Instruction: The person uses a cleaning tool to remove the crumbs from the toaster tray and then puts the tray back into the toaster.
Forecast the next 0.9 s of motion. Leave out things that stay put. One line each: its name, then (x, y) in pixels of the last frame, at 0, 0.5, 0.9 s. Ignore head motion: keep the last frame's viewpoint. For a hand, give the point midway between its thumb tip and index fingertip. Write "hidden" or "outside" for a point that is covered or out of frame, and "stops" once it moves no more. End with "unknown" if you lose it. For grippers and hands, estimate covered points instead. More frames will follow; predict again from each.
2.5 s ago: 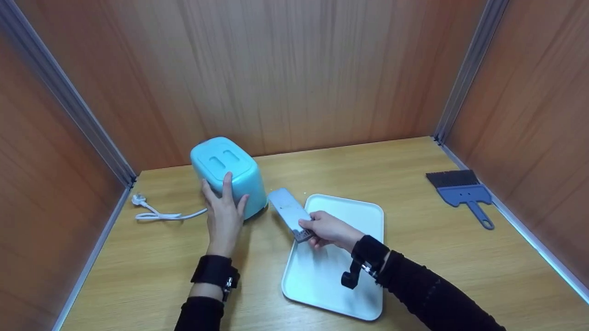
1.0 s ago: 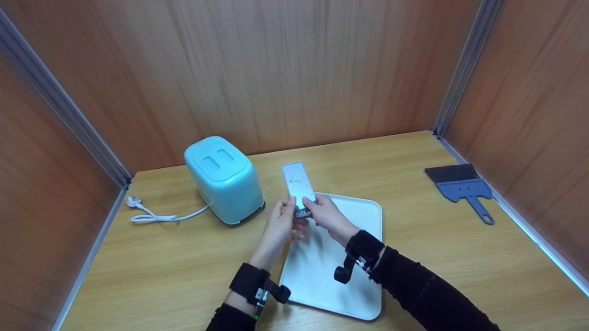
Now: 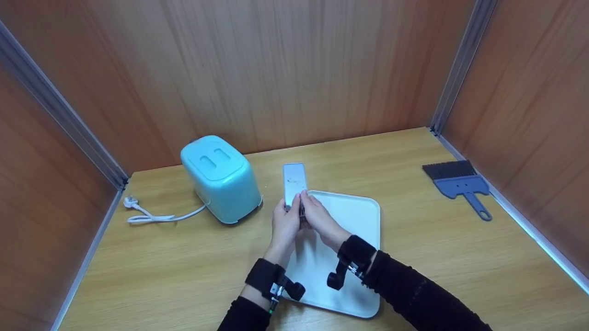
right hand: (297, 194) (301, 199) (351, 181)

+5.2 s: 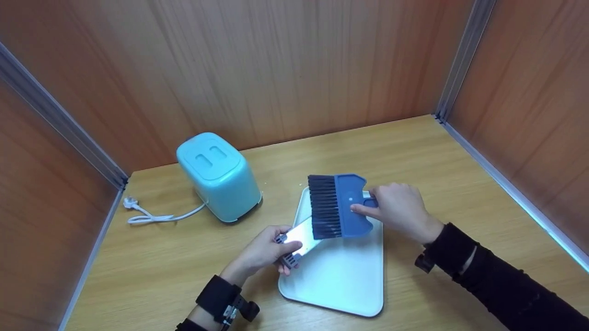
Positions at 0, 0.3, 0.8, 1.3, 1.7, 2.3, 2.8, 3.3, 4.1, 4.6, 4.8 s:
blue hand brush: (348, 206) (355, 204) (362, 200) (367, 197) (363, 184) (360, 194) (366, 197) (340, 217) (350, 211) (365, 201) (365, 196)
right hand: (361, 211) (367, 208) (373, 204) (380, 201) (376, 192) (374, 200) (381, 202) (356, 221) (366, 217) (382, 209) (382, 205)

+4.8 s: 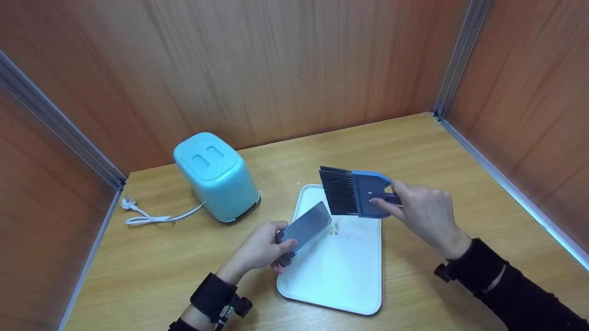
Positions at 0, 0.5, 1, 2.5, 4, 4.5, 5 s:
metal crumb tray: (305, 231) (306, 231) (304, 230) (304, 230) (303, 217) (307, 219) (308, 219)
blue hand brush: (364, 194) (358, 197) (361, 199) (357, 196) (357, 255) (359, 244) (363, 236)
right hand: (382, 203) (375, 204) (376, 205) (376, 205) (374, 253) (376, 244) (379, 238)

